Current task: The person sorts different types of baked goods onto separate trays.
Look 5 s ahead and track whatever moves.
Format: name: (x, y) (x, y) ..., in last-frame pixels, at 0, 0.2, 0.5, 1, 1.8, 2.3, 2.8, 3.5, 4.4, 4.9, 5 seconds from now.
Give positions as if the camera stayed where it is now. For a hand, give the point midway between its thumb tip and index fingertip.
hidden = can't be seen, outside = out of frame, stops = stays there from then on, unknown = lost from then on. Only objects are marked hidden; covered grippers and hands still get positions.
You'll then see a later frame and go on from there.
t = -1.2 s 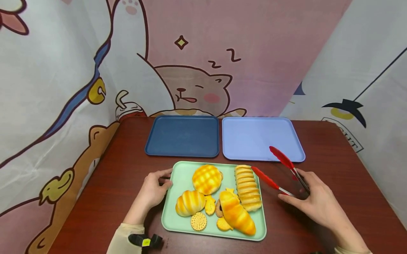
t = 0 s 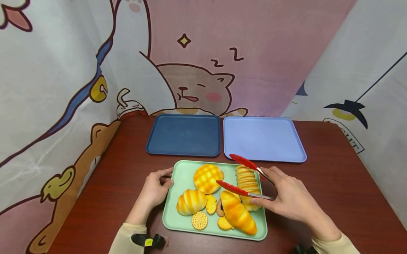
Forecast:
red-tipped metal tongs: (259, 185) (257, 185) (253, 184) (246, 181) (244, 180) (244, 177) (244, 168) (237, 150) stops
round crosshatched bun: (209, 179) (209, 179) (209, 179) (209, 179) (208, 179) (208, 173) (206, 164) (204, 145) stops
right hand: (259, 187) (256, 186) (251, 184) (245, 181) (244, 184) (245, 179) (244, 171) (238, 151) stops

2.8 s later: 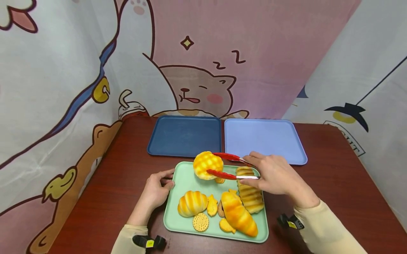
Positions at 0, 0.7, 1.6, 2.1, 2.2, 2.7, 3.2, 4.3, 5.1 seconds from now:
red-tipped metal tongs: (247, 169) (240, 152) (238, 149) (238, 150) (238, 151) (247, 153) (255, 163) (273, 187) (271, 188)
round crosshatched bun: (208, 165) (205, 146) stops
right hand: (246, 173) (240, 153) (237, 150) (237, 151) (237, 151) (248, 154) (258, 165) (275, 189) (274, 192)

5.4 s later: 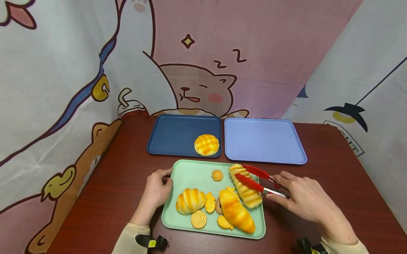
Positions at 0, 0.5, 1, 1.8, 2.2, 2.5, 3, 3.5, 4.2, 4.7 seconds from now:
red-tipped metal tongs: (272, 186) (272, 178) (268, 169) (246, 148) (231, 140) (223, 137) (207, 132) (198, 131) (191, 132) (189, 132)
long ridged bread loaf: (246, 186) (245, 178) (241, 169) (220, 152) (207, 146) (200, 143) (187, 140) (178, 140) (173, 142) (171, 143)
right hand: (274, 190) (275, 180) (273, 171) (248, 151) (233, 144) (224, 140) (209, 134) (199, 131) (191, 131) (189, 132)

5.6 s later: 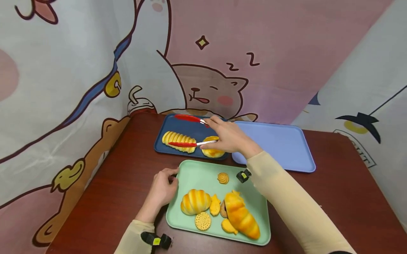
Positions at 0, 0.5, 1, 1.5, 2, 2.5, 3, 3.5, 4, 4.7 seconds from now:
red-tipped metal tongs: (205, 133) (229, 135) (258, 150) (276, 180) (280, 204) (275, 223) (274, 227) (280, 218) (283, 193) (275, 170)
large golden croissant: (241, 215) (241, 215) (241, 215) (241, 215) (241, 215) (241, 215) (242, 215) (249, 204) (252, 181) (245, 162)
right hand: (206, 133) (232, 135) (259, 153) (279, 183) (282, 206) (277, 227) (277, 232) (285, 222) (288, 198) (279, 175)

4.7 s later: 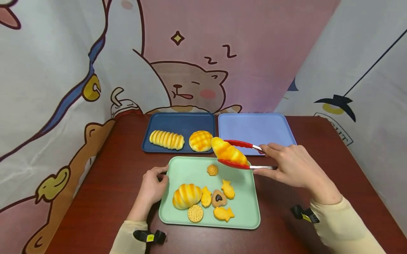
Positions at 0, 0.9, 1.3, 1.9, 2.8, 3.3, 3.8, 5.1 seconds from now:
red-tipped metal tongs: (258, 158) (242, 132) (234, 126) (227, 122) (218, 119) (218, 118) (217, 116) (236, 154)
large golden croissant: (230, 153) (218, 131) (212, 126) (206, 122) (199, 122) stops
right hand: (262, 162) (246, 135) (238, 127) (230, 122) (222, 119) (222, 118) (221, 116) (239, 158)

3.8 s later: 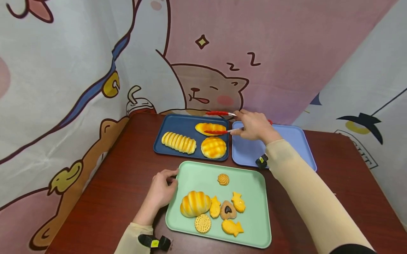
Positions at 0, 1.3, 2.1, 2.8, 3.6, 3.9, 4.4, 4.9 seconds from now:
red-tipped metal tongs: (233, 123) (252, 165) (242, 208) (236, 207) (240, 194) (240, 180) (236, 162) (223, 147)
short striped oval roll: (195, 204) (195, 204) (195, 204) (196, 203) (199, 188) (200, 173) (197, 154) (187, 138)
right hand: (237, 123) (255, 170) (246, 213) (242, 214) (246, 201) (245, 186) (241, 169) (227, 151)

